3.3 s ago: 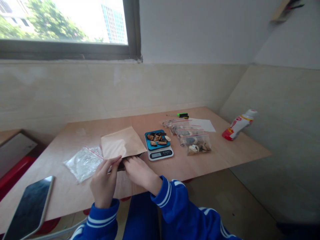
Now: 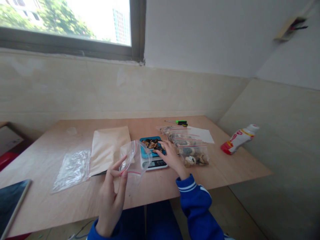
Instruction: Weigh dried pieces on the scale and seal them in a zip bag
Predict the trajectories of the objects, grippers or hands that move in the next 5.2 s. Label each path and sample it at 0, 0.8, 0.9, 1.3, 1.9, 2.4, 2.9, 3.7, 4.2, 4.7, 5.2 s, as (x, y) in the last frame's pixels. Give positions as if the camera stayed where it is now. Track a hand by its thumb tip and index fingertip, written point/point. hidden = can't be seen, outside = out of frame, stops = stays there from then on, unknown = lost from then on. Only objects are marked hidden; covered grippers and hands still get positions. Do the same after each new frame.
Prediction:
clear zip bag with red seal: (135, 162) (136, 162) (136, 162) (131, 167) (124, 173) (123, 173) (127, 167) (123, 170) (121, 170) (122, 172) (127, 169)
handful of dried brown and pale slices: (159, 147) (160, 140) (156, 140) (133, 177) hidden hidden hidden hidden hidden hidden hidden
handful of dried dark slices: hidden hidden hidden (153, 143) (153, 145) (156, 142) (132, 152) hidden hidden hidden hidden
handful of dried brown slices: hidden hidden hidden (141, 142) (141, 142) (141, 142) (141, 142) (141, 142) (141, 142) (143, 143) (120, 160)
left hand: (126, 174)/(124, 179) (128, 173)/(127, 176) (129, 174)/(128, 176) (128, 177)/(126, 179) (117, 178)/(116, 179) (116, 177)/(116, 177) (123, 168)/(122, 170) (117, 170)/(117, 173) (115, 169)/(115, 172) (115, 170)/(116, 172) (120, 164)/(121, 166)
right hand: (157, 150)/(158, 143) (159, 142)/(159, 135) (157, 143)/(156, 136) (137, 161)/(133, 152) (153, 147)/(150, 142) (156, 142)/(155, 143) (134, 150)/(132, 148) (149, 146)/(148, 144) (143, 141)/(142, 133) (145, 146)/(145, 142) (134, 151)/(134, 139)

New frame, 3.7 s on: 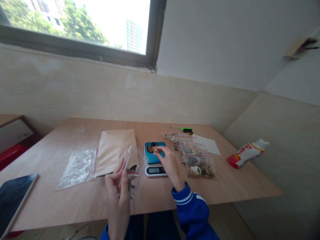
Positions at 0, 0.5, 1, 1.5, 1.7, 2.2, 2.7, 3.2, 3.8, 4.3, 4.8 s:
clear zip bag with red seal: (132, 174) (130, 174) (131, 176) (135, 173) (138, 172) (149, 173) (150, 186) (148, 185) (151, 189) (148, 190) (148, 189)
handful of dried brown slices: (150, 147) (150, 147) (152, 149) (145, 166) hidden hidden hidden hidden hidden hidden hidden
left hand: (126, 173)/(125, 176) (124, 172)/(122, 175) (124, 173)/(123, 175) (129, 168)/(128, 170) (131, 168)/(130, 171) (133, 183)/(144, 172) (128, 169)/(130, 163) (129, 176)/(130, 175) (128, 177)/(129, 179) (126, 180)/(126, 183) (132, 179)/(132, 177)
right hand: (156, 152)/(154, 149) (150, 145)/(149, 138) (150, 151)/(150, 147) (144, 156)/(143, 143) (150, 163)/(156, 148) (152, 178)/(154, 166) (161, 179)/(158, 177) (168, 175)/(163, 175) (177, 176)/(168, 178) (177, 177)/(168, 180) (165, 179)/(162, 179)

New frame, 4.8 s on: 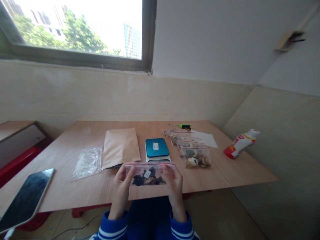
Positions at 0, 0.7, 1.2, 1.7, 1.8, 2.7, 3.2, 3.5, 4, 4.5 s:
clear zip bag with red seal: (148, 175) (145, 175) (147, 176) (146, 176) (146, 175) (146, 177) (147, 177) (147, 176) (198, 163) (198, 165)
left hand: (134, 166)/(134, 166) (134, 166)/(135, 167) (138, 170)/(138, 168) (138, 170)/(137, 169) (138, 169)/(137, 169) (143, 171)/(143, 171) (145, 173)/(146, 173) (145, 172)/(145, 171) (121, 165)/(120, 158) (117, 160)/(119, 158)
right hand: (163, 166)/(161, 167) (158, 167)/(156, 168) (158, 169)/(157, 171) (154, 170)/(153, 170) (154, 169)/(153, 169) (151, 171)/(150, 171) (149, 172)/(148, 172) (150, 170)/(149, 171) (201, 153)/(206, 147) (193, 161)/(196, 154)

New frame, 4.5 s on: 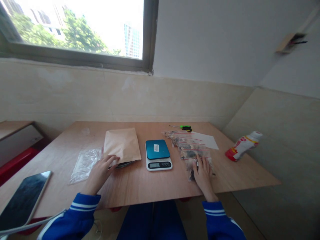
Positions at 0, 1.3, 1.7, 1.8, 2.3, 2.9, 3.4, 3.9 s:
brown kraft paper pouch: (122, 147) (119, 149) (120, 147) (120, 146) (120, 145) (122, 145) (121, 155) (118, 153)
few dried dark slices: hidden hidden hidden hidden (165, 139) (160, 150) stops
left hand: (117, 163)/(119, 160) (125, 159)/(126, 159) (123, 156)/(124, 157) (123, 156)/(124, 157) (120, 149)/(120, 150) (124, 155)/(124, 155) (127, 173)/(128, 170) (124, 165)/(123, 164)

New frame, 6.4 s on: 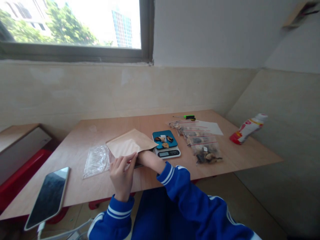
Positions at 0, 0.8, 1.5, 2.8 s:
brown kraft paper pouch: (131, 145) (129, 138) stops
handful of dried dark and tan slices: hidden (165, 128) (165, 135) (164, 135)
left hand: (136, 157)/(136, 155) (127, 140)/(127, 141) (131, 144)/(130, 144) (129, 147)/(128, 147)
right hand: (131, 159)/(129, 158) (166, 131)/(164, 127) (170, 135)/(162, 132) (176, 135)/(173, 134)

